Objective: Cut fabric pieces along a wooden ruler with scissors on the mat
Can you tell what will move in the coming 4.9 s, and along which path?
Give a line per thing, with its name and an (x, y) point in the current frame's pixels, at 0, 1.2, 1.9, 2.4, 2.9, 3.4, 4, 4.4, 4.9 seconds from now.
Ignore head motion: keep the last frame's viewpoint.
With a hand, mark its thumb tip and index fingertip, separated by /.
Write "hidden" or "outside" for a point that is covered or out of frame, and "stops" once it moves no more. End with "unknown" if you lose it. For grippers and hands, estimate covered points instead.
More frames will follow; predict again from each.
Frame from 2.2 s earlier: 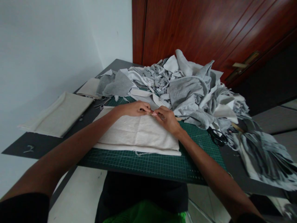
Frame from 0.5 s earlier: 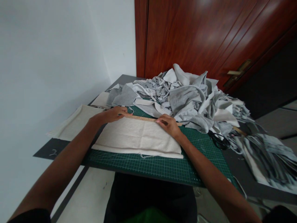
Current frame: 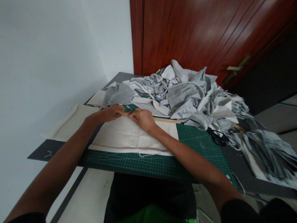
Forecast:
cream folded fabric piece: (138, 136) (138, 136) (138, 136) (141, 134) (145, 139) (160, 147) stops
wooden ruler: (150, 119) (150, 118) (152, 118) (152, 118) (156, 120) (172, 128) stops
pink tailor's chalk: (131, 116) (140, 117) (153, 118) (153, 118) (156, 141) (172, 152) (172, 152) (168, 140) (169, 130)
right hand: (132, 116)/(130, 117) (139, 119)/(137, 119) (152, 118)/(150, 118) (151, 119)/(150, 119) (155, 143)/(154, 143) (171, 154)/(171, 155) (171, 154)/(170, 155) (166, 142)/(166, 142) (168, 131)/(168, 132)

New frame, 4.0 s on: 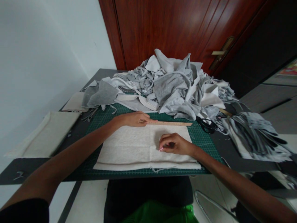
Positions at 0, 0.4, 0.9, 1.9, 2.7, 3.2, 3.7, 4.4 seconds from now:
pink tailor's chalk: (161, 149) (155, 138) (156, 127) (134, 132) hidden hidden hidden hidden
right hand: (160, 151)/(160, 152) (154, 140)/(154, 140) (155, 128)/(156, 129) (136, 134)/(134, 134) (128, 134)/(130, 126) unknown

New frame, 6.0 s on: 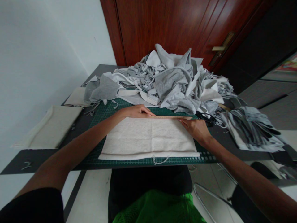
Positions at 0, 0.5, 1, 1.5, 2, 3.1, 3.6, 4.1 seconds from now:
cream folded fabric piece: (151, 136) (151, 136) (151, 136) (151, 136) (151, 136) (149, 128) (144, 136) (138, 138)
wooden ruler: (161, 117) (161, 117) (161, 117) (160, 117) (160, 115) (158, 112) (158, 118) (154, 124)
pink tailor's chalk: (179, 120) (188, 120) (198, 120) hidden hidden hidden (200, 121) (200, 121)
left hand: (151, 118)/(156, 117) (151, 119)/(156, 117) (152, 118)/(155, 117) (151, 118)/(155, 118) (152, 116)/(153, 119) (161, 151)/(165, 139) (136, 153)/(141, 158) unknown
right hand: (181, 121)/(182, 121) (190, 122)/(191, 122) (202, 122)/(202, 120) (187, 119)/(183, 114) (178, 116)/(175, 115) (178, 113)/(173, 113) (180, 127)/(176, 129) (176, 141)/(172, 141)

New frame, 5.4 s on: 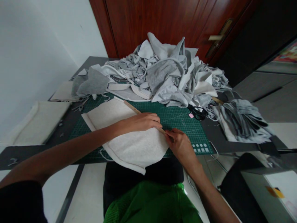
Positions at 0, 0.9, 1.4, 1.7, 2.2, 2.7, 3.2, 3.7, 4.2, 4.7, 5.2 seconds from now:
cream folded fabric piece: (128, 133) (128, 133) (128, 133) (128, 133) (128, 133) (128, 133) (143, 134) (147, 134) (154, 135) stops
wooden ruler: (147, 118) (148, 120) (148, 120) (148, 120) (148, 120) (145, 120) (157, 114) (158, 114) (159, 114) (160, 114) (157, 114)
left hand: (156, 125)/(160, 128) (157, 125)/(159, 131) (156, 126)/(159, 131) (156, 126)/(158, 131) (157, 127)/(158, 131) (149, 164)/(156, 146) (186, 146)/(180, 132) (131, 125)/(137, 124) (146, 141)/(150, 132) (118, 117)/(122, 113) (127, 116)/(132, 115)
right hand: (166, 134)/(162, 134) (207, 118)/(204, 115) (193, 121)/(189, 118) (178, 131)/(174, 130) (169, 138)/(165, 137) (171, 132)/(166, 134) (177, 116)/(176, 119) (179, 115)/(177, 116) (180, 113)/(179, 115) stops

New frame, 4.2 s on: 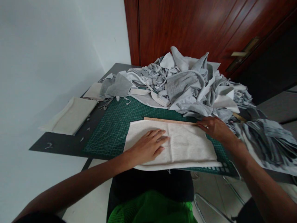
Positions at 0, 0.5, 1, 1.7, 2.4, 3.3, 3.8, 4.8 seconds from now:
wooden ruler: (175, 122) (176, 122) (174, 121) (175, 121) (173, 122) (171, 121) (168, 121) (164, 120)
left hand: (163, 147)/(167, 138) (137, 119)/(141, 116) (146, 119)/(151, 119) (148, 118)/(147, 120) (140, 116)/(143, 117) (136, 118)/(139, 117) (133, 117)/(134, 117) (134, 117)/(132, 119)
right hand: (197, 124)/(196, 125) (198, 122)/(196, 124) (198, 122)/(196, 124) (169, 121)/(166, 121) (160, 120)/(156, 120) (157, 119)/(152, 120) (153, 119)/(149, 119) (164, 120)/(160, 120)

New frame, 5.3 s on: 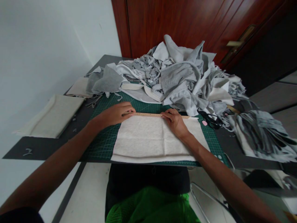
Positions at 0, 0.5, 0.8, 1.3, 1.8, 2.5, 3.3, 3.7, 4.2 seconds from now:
pink tailor's chalk: (205, 123) (205, 123) (205, 123) (205, 123) (205, 122) (206, 127) (143, 118) (144, 118) hidden
left hand: (133, 114)/(135, 114) (136, 113)/(141, 113) (136, 113)/(141, 113) (135, 113)/(141, 114) (136, 113)/(142, 114) (134, 114)/(143, 116) (134, 115)/(141, 119) (134, 115)/(138, 119) (132, 115)/(137, 119)
right hand: (162, 116)/(158, 115) (163, 116)/(158, 115) (163, 115)/(158, 115) (177, 122)/(173, 118) (204, 121)/(201, 122) (204, 124)/(207, 126) (146, 117)/(144, 120) (144, 118)/(144, 121) (144, 118)/(144, 121)

